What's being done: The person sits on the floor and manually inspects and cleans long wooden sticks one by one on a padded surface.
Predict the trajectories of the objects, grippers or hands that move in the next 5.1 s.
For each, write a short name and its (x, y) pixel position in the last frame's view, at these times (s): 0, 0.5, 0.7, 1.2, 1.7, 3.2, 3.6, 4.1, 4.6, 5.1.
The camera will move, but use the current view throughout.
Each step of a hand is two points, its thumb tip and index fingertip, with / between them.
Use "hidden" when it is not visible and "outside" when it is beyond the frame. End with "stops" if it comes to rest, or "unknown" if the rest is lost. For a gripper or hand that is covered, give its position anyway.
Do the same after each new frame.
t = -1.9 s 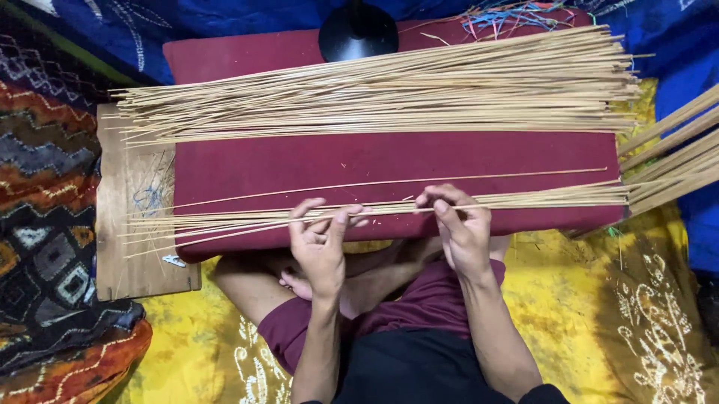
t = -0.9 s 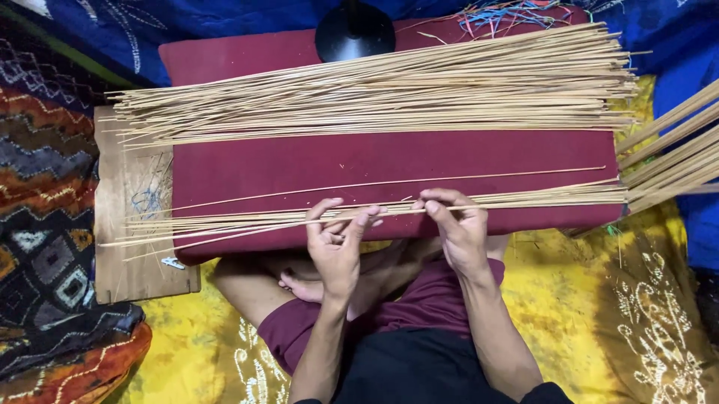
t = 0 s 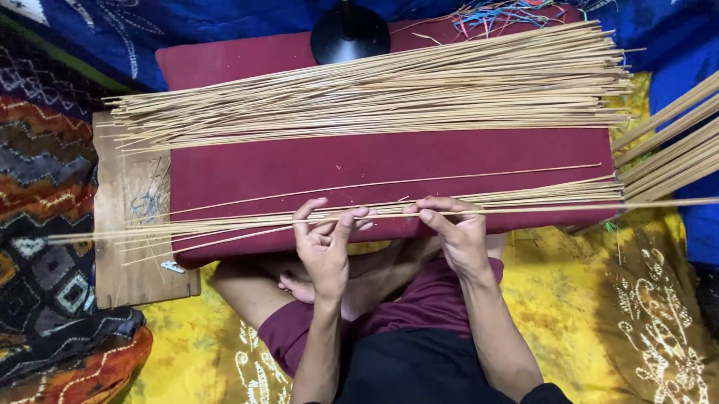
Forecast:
long thin wooden stick: (388, 215) (365, 215) (358, 216) (340, 217) (318, 216) (268, 218) (259, 221) (257, 220) (249, 218) (239, 219)
left hand: (348, 216)/(322, 200) (353, 214)/(325, 195) (357, 213)/(326, 194) (357, 213)/(329, 194) (353, 212)/(326, 193) (353, 207)/(327, 191) (355, 208)/(325, 190) (356, 206)/(327, 190) (355, 206)/(326, 188) (373, 205)/(343, 188)
right hand: (418, 214)/(417, 203) (417, 212)/(418, 201) (413, 210)/(414, 198) (418, 207)/(420, 189) (430, 207)/(426, 192) (431, 199)/(425, 194) (429, 197)/(424, 192) (440, 194)/(432, 198) (447, 194)/(438, 201) (454, 193)/(435, 206)

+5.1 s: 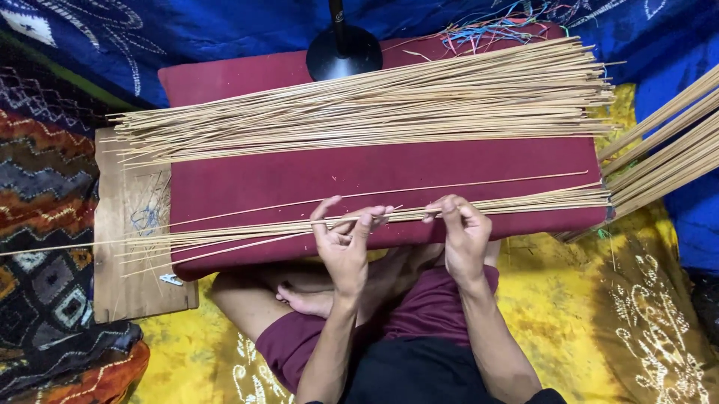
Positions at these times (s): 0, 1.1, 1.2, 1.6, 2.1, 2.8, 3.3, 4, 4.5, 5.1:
long thin wooden stick: (238, 230) (207, 232) (204, 214) (202, 204) (322, 198) (373, 193) (363, 201) stops
long thin wooden stick: hidden hidden hidden hidden hidden hidden (373, 143) (388, 153) (431, 211) (467, 217)
left hand: (368, 214)/(338, 198) (379, 218)/(364, 221) (383, 215)/(369, 215) (391, 214)/(396, 204) (303, 207)/(304, 200) (277, 208)/(274, 197) (306, 169)/(304, 173) (230, 160)/(253, 150) (289, 211)/(317, 220) (267, 219)/(294, 219)
right hand: (446, 200)/(428, 213) (408, 222)/(399, 218) (407, 223)/(396, 217) (413, 222)/(410, 216) (522, 180)/(516, 172) (548, 182)/(554, 170) (414, 133)/(413, 127) (477, 139)/(488, 139) (472, 190)/(492, 187) (449, 202)/(439, 216)

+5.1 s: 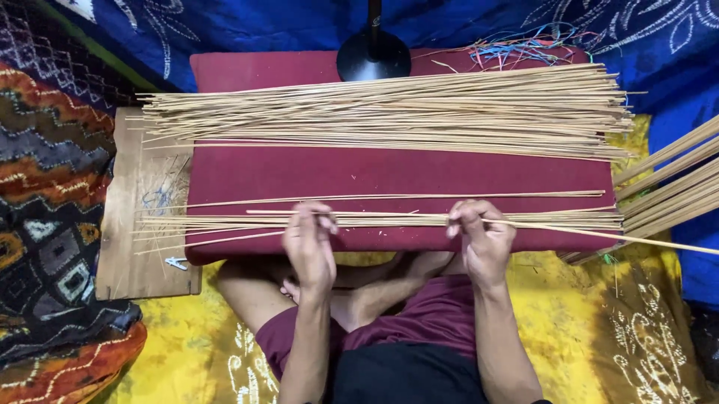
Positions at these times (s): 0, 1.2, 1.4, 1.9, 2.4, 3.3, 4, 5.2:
long thin wooden stick: (489, 221) (527, 228) (527, 240) (528, 231) (521, 225) (509, 227) (476, 222) (444, 221)
left hand: (295, 206)/(319, 209) (340, 225)/(350, 224) (316, 215)/(334, 215) (327, 218)/(344, 227) (340, 216)/(345, 196) (360, 218)/(377, 218) (364, 221)/(372, 223) (349, 215)/(340, 206)
right hand: (471, 206)/(459, 220) (441, 220)/(420, 225) (416, 231)/(398, 235) (432, 222)/(412, 228) (430, 217)/(410, 225) (414, 219)/(414, 196) (422, 217)/(422, 195) (434, 214)/(431, 196)

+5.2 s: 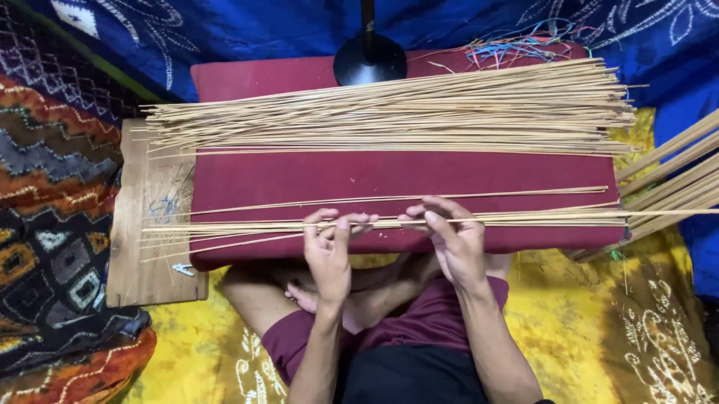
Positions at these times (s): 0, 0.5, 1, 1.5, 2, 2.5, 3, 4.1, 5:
long thin wooden stick: (438, 221) (417, 220) (390, 221) (376, 222) (340, 223) (334, 227) (321, 232) (344, 222) (352, 212)
left hand: (343, 219)/(334, 210) (338, 220)/(329, 212) (340, 220)/(323, 210) (342, 219)/(326, 209) (340, 219)/(324, 207) (332, 219)/(322, 223) (343, 221)/(329, 228) (325, 221)/(317, 226) (315, 214)/(308, 215)
right hand: (429, 215)/(425, 197) (432, 211)/(431, 193) (421, 215)/(422, 197) (419, 215)/(419, 199) (437, 210)/(428, 199) (415, 230)/(410, 227) (429, 216)/(418, 219) (421, 214)/(415, 217) (417, 226)/(412, 208)

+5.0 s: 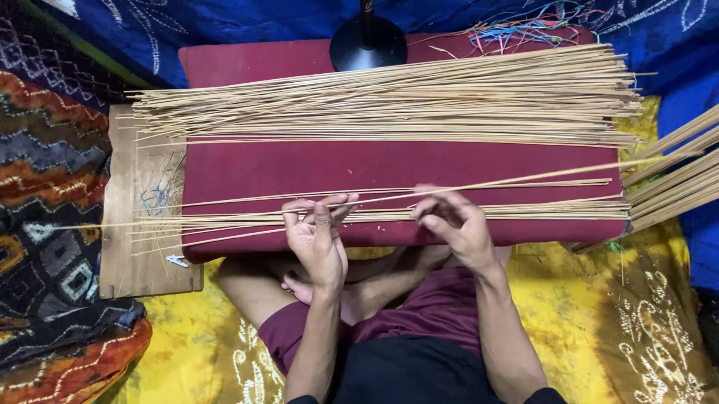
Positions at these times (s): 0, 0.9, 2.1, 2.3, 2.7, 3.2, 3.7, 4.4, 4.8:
long thin wooden stick: (354, 203) (364, 203) (363, 158) (360, 171) (381, 193) (405, 179) (408, 174) (412, 179) (402, 190)
left hand: (316, 204)/(308, 206) (376, 210)/(379, 209) (357, 200)/(333, 168) (324, 192)/(311, 155) (351, 193)/(353, 191) (328, 184)/(329, 181) (315, 156)/(316, 155) (293, 174)/(277, 139) (271, 185)/(275, 180)
right hand: (421, 219)/(416, 200) (462, 197)/(449, 204) (557, 182)/(529, 186) (552, 181)/(525, 188) (488, 191)/(473, 194) (526, 182)/(505, 185) (533, 186)/(513, 190) (504, 183)/(488, 187) (503, 183)/(489, 190)

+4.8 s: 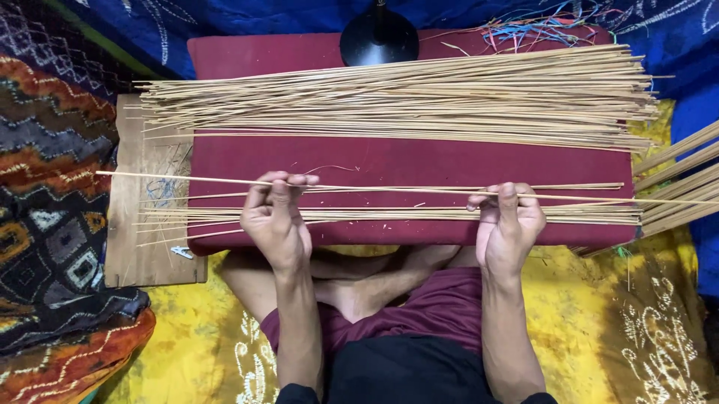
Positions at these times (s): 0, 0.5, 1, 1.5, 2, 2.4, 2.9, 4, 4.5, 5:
long thin wooden stick: (410, 190) (403, 211) (363, 213) (315, 217) (294, 217) (291, 217) (286, 215) (281, 224) (272, 213) (266, 218)
left hand: (278, 181)/(282, 176) (374, 207)/(375, 202) (376, 209)/(361, 199) (371, 208)/(354, 200) (374, 208)/(361, 210) (370, 208)/(359, 213) (375, 207)/(359, 213) (379, 216)/(369, 213) (358, 209)/(348, 209) (361, 209)/(355, 206)
right hand: (513, 185)/(498, 192) (443, 208)/(441, 215) (434, 209)/(428, 217) (453, 199)/(439, 206) (435, 213)/(427, 215) (449, 211)/(431, 212) (445, 215)/(430, 217) (505, 205)/(454, 216) (462, 219)/(447, 222) (487, 209)/(469, 213)

